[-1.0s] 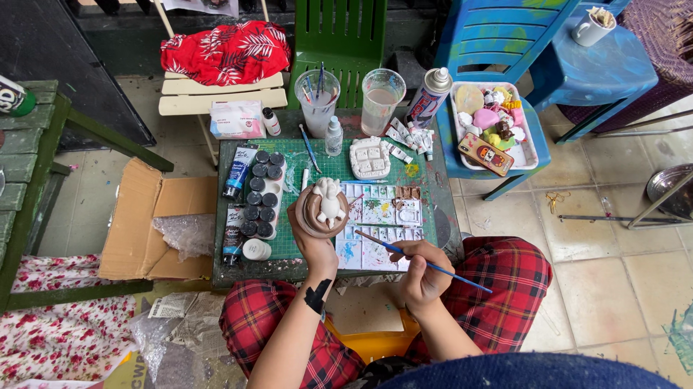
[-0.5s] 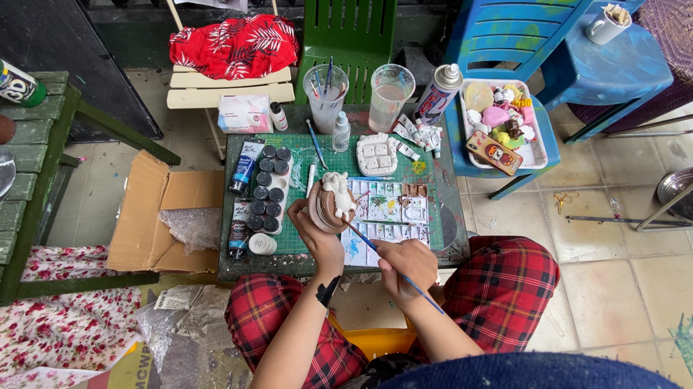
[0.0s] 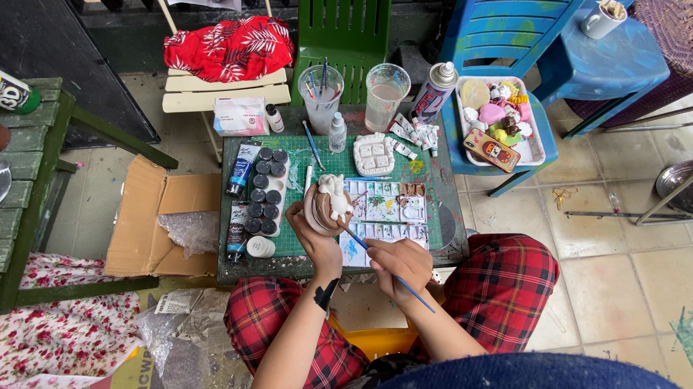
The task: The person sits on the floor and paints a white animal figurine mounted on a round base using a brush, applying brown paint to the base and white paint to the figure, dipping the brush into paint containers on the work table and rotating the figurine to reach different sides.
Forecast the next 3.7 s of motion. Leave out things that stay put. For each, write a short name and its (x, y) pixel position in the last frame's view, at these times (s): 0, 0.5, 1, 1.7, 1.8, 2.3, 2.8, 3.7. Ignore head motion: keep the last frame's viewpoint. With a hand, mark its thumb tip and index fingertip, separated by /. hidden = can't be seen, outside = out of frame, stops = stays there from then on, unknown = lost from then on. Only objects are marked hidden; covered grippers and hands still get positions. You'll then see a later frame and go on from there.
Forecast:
white animal figurine on round brown base: (328, 206) (333, 212) (331, 211) (341, 214) (344, 213) (353, 215) (350, 209) (345, 199)
long blue-handled paintbrush: (386, 266) (399, 268) (411, 265) (437, 214) (432, 214) (428, 214) (441, 217) (422, 246)
left hand: (296, 217)/(311, 198) (299, 220)/(315, 205) (316, 210)/(313, 201) (305, 214)/(321, 205) (307, 213)/(323, 205) (315, 214)/(330, 207) (316, 208)/(330, 201) (309, 207)/(323, 195)
right hand: (368, 257)/(372, 251) (382, 254)/(384, 255) (400, 254)/(398, 254) (428, 209)/(425, 210) (425, 207)/(422, 209) (419, 208)/(414, 212) (435, 211)/(430, 208) (407, 237)/(407, 234)

